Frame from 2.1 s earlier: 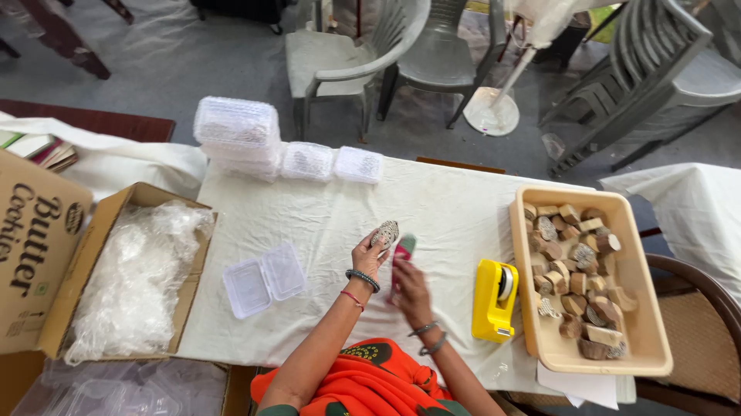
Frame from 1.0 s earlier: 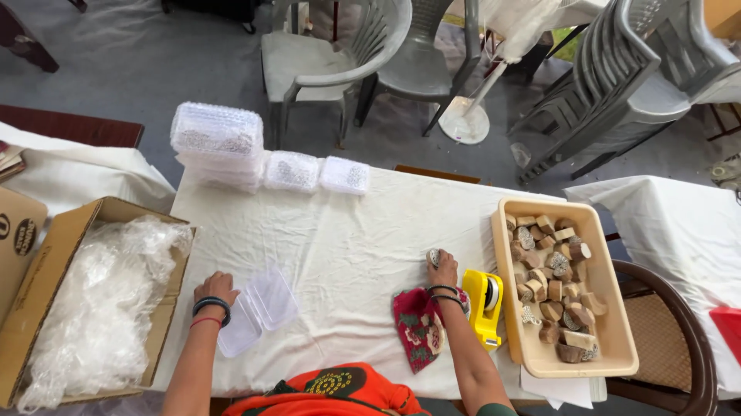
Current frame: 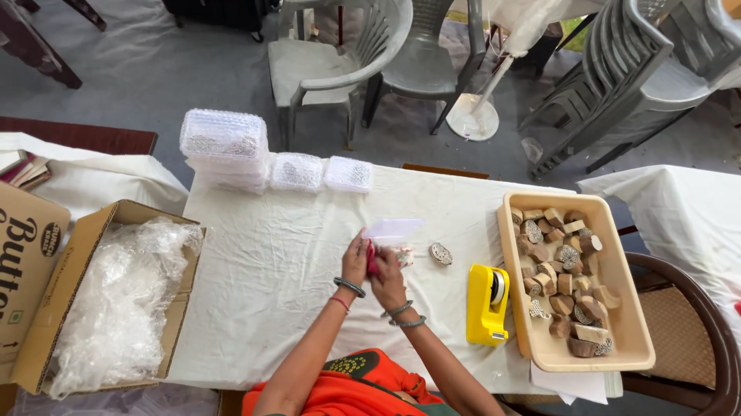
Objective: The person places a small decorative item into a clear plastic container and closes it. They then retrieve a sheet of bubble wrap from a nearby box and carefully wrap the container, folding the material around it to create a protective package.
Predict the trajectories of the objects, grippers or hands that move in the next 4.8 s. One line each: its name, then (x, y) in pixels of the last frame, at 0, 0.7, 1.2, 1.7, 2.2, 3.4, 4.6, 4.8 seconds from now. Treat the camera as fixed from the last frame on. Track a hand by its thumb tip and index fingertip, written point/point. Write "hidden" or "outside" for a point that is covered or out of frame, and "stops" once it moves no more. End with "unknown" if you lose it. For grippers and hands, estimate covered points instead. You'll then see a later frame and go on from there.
red floral cloth: (373, 259) (375, 250) (405, 275) (425, 271) (417, 269) (413, 259) (406, 285) (395, 246)
clear hinged plastic container: (390, 240) (389, 241) (374, 277) (390, 259) (371, 249) (380, 258) (367, 252) (372, 258)
left hand: (368, 239)/(368, 229) (369, 254)/(371, 242) (373, 262)/(377, 259) (354, 364)/(355, 360) (349, 282)/(347, 284) (360, 245)/(366, 250) (343, 241)/(355, 243) (359, 248)/(369, 251)
right hand: (376, 268)/(376, 253) (378, 247)/(382, 229) (408, 248)/(423, 221) (428, 244)/(434, 233) (415, 236)/(417, 231) (417, 242)/(422, 229) (411, 259)/(410, 253) (386, 251)/(388, 244)

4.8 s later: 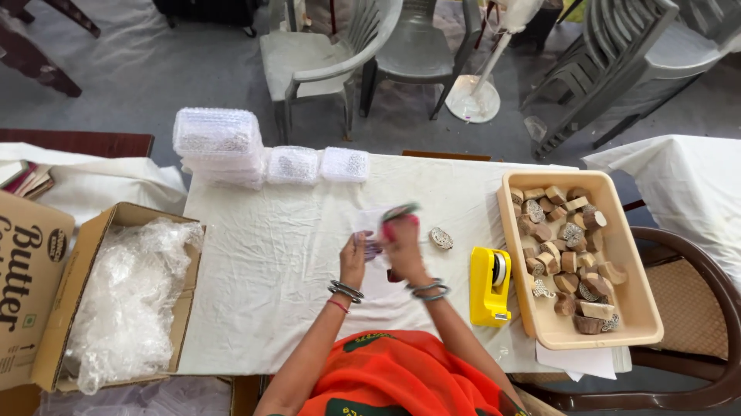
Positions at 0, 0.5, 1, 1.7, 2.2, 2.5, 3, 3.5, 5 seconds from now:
carved oval wooden block: (440, 238) (440, 238) (440, 238) (440, 238) (440, 238) (440, 238) (437, 244) (397, 242) (362, 246)
red floral cloth: (394, 233) (412, 248) (434, 240) (398, 228) (402, 255) (388, 290) (432, 335) stops
clear hinged plastic container: (373, 246) (382, 258) (377, 223) (373, 216) (351, 211) (351, 224) (370, 238) stops
left hand: (360, 237)/(370, 240) (357, 231)/(366, 241) (352, 213)/(361, 221) (346, 208)/(353, 214) (344, 225)/(341, 217) (329, 232)/(329, 223) (348, 232)/(352, 228) (356, 226)/(345, 215) (356, 282)/(351, 252)
right hand: (386, 239)/(387, 232) (424, 225)/(419, 217) (450, 213)/(438, 211) (408, 221)/(411, 208) (410, 246)/(413, 237) (392, 294)/(391, 278) (439, 254)/(445, 235) (393, 250)/(403, 232) (393, 229)/(405, 217)

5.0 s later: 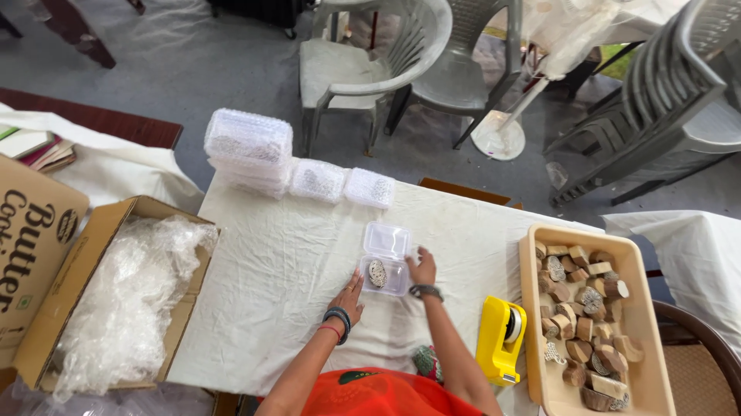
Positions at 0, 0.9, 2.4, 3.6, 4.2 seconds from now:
clear hinged plastic container: (386, 259) (379, 276) (386, 277) (404, 271) (404, 271)
bubble wrap sheet: hidden hidden hidden (135, 332) (212, 278)
left hand: (362, 305)/(361, 273) (358, 288)/(354, 264) (367, 289)/(371, 256) (159, 347)/(158, 340) (208, 300)/(163, 268)
right hand: (406, 255)/(419, 245) (388, 297)/(389, 280) (396, 300)/(403, 265) (228, 310)/(208, 277) (253, 257)/(249, 257)

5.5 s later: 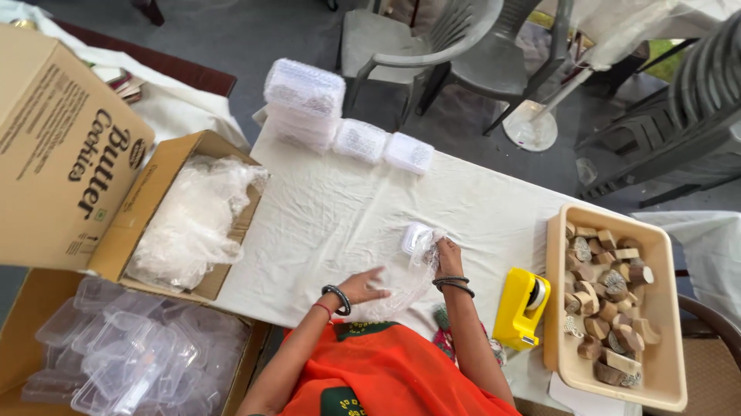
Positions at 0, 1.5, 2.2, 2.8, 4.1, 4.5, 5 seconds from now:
bubble wrap sheet: (405, 277) (408, 285) (407, 277) (413, 282) (424, 269) (437, 265) (447, 264)
left hand: (389, 295)/(382, 266) (376, 232)/(369, 233) (407, 236)/(408, 233) (379, 229)/(379, 240) (393, 215)/(398, 218) (408, 210)/(402, 210) (428, 226)/(430, 230)
right hand: (438, 235)/(433, 238) (469, 265)/(468, 256) (425, 285)/(424, 273) (465, 276)/(470, 272) (495, 240)/(490, 242) (505, 224)/(499, 229) (506, 210)/(500, 217)

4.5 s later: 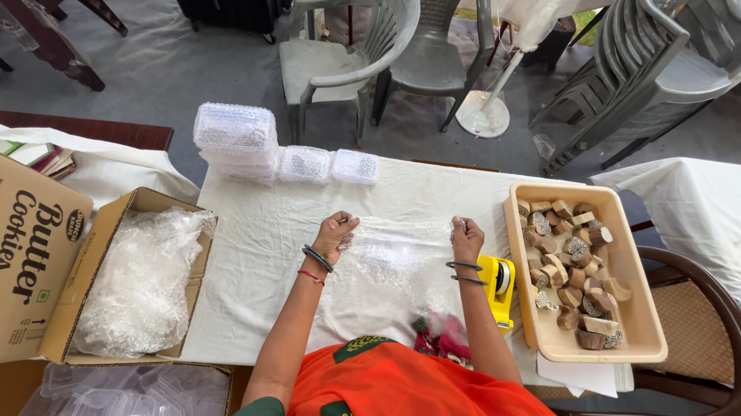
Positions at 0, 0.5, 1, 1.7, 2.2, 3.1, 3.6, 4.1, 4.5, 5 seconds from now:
bubble wrap sheet: (397, 269) (407, 266) (395, 258) (394, 264) (364, 286) (356, 294) (360, 292) (366, 297) (384, 288) (387, 278)
left hand: (358, 221)/(353, 222) (378, 233)/(385, 236) (348, 212)/(347, 207) (347, 224)/(351, 228) (345, 231)/(349, 243) (309, 239)/(306, 234) (371, 265)/(372, 248) (363, 251)/(356, 246) (346, 247)/(344, 243) (349, 243)/(345, 241)
right hand: (456, 216)/(452, 221) (455, 202)/(452, 209) (445, 201)/(447, 210) (444, 215)/(452, 211) (383, 286)/(403, 267) (409, 255)/(408, 258) (392, 245)/(390, 244) (420, 281)/(419, 281) (439, 259)/(445, 255) (430, 247)/(452, 233)

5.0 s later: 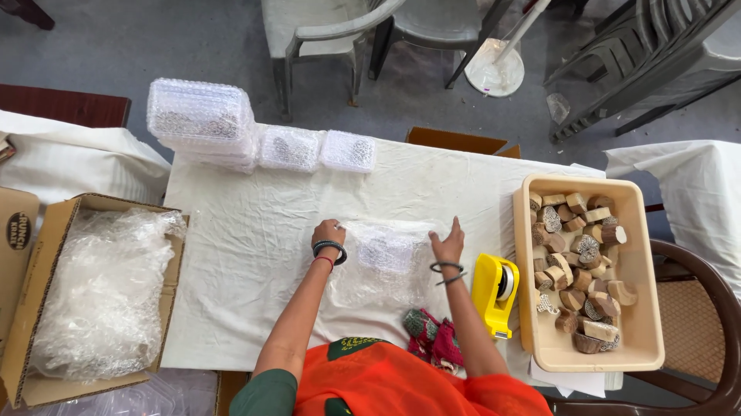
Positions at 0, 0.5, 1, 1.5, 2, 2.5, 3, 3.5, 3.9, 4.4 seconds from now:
clear hinged plastic container: (386, 252) (377, 247) (375, 248) (379, 245) (380, 245) (378, 250) (363, 274) stops
bubble wrap sheet: (382, 265) (378, 260) (370, 266) (370, 265) (375, 258) (373, 262) (366, 271) (368, 269) (351, 285) (336, 277)
left hand: (342, 227)/(338, 223) (344, 225)/(339, 222) (349, 210)/(343, 217) (337, 207)/(328, 194) (375, 271)/(376, 227) (361, 273)/(370, 227) (319, 231)/(324, 244) (339, 286)/(323, 265) (291, 260)/(286, 260) (339, 312)/(350, 289)
right hand: (429, 233)/(453, 218) (387, 246)/(389, 231) (378, 256)/(386, 241) (375, 266)/(399, 232) (381, 270)/(403, 229) (386, 282)/(400, 234) (413, 242)/(407, 258) (387, 305)/(385, 283) (405, 275)/(400, 269) (401, 275)/(393, 266)

